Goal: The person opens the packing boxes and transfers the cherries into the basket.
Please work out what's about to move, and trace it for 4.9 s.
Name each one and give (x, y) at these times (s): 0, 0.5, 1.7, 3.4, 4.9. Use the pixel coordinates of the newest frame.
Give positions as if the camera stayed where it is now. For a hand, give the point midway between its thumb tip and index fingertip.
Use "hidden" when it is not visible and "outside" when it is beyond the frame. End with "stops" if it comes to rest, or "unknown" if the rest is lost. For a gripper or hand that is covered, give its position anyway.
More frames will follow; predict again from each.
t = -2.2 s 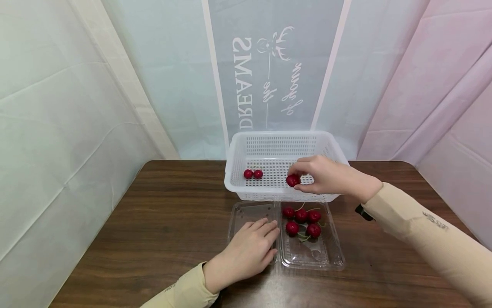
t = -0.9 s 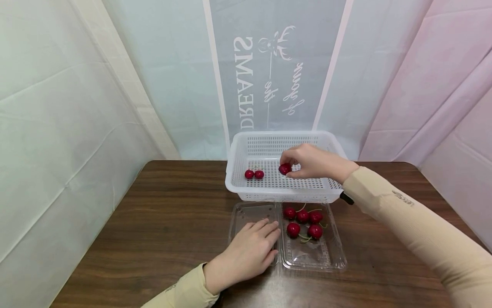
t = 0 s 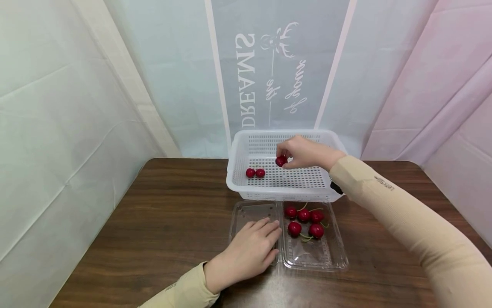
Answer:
red cherry: (281, 161) (280, 159) (271, 160) (269, 169) (268, 173)
right hand: (286, 164) (286, 162) (276, 163) (274, 171) (273, 176)

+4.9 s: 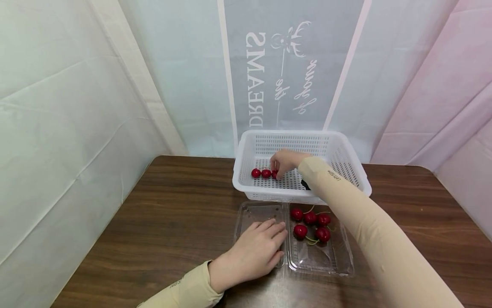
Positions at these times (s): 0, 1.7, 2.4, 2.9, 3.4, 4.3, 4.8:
right hand: (280, 176) (282, 163) (288, 168) (297, 174) (303, 179) (315, 199) (320, 211)

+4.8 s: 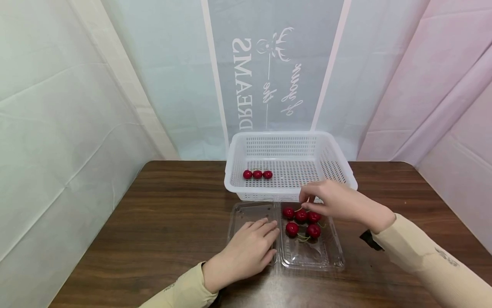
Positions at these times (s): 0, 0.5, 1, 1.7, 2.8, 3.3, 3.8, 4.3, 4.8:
red cherry: (314, 231) (314, 231) (314, 231) (313, 232) (304, 240) (301, 241) stops
right hand: (308, 208) (310, 219) (317, 224) (318, 232) (310, 245) (305, 246) stops

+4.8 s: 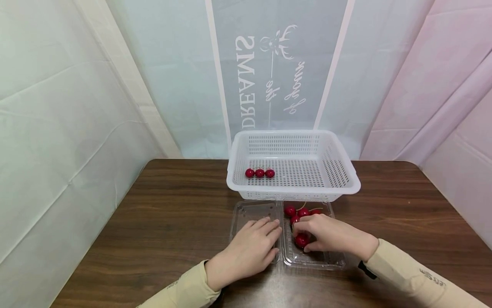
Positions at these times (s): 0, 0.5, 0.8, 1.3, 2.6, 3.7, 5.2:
red cherry: (301, 240) (302, 241) (303, 239) (306, 233) (310, 215) (307, 193) (299, 167)
right hand: (305, 248) (304, 249) (305, 247) (307, 241) (311, 221) (308, 199) (301, 173)

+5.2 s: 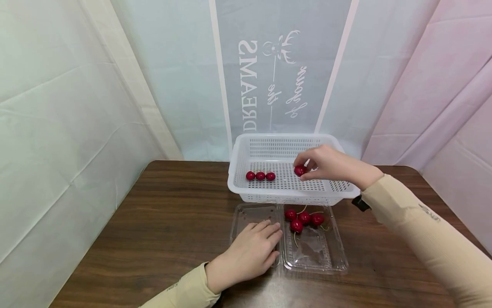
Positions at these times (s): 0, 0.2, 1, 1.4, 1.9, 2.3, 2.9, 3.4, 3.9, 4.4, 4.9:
red cherry: (301, 170) (299, 169) (292, 163) (289, 162) (286, 163) (284, 163) (281, 161) (280, 163) (279, 167) (279, 170) (279, 172)
right hand: (303, 176) (301, 175) (294, 168) (292, 168) (289, 168) (287, 168) (284, 166) (283, 167) (282, 171) (282, 173) (283, 176)

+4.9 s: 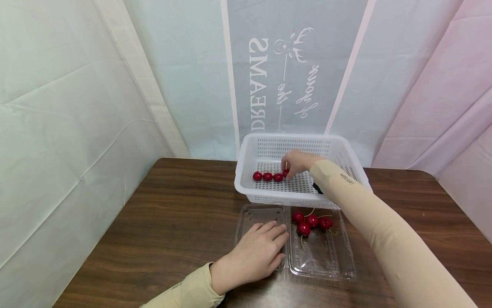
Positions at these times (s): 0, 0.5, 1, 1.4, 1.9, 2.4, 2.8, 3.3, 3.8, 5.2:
right hand: (291, 177) (293, 180) (292, 180) (292, 180) (291, 180) (292, 181) (291, 180) (290, 174) (292, 171) (301, 175)

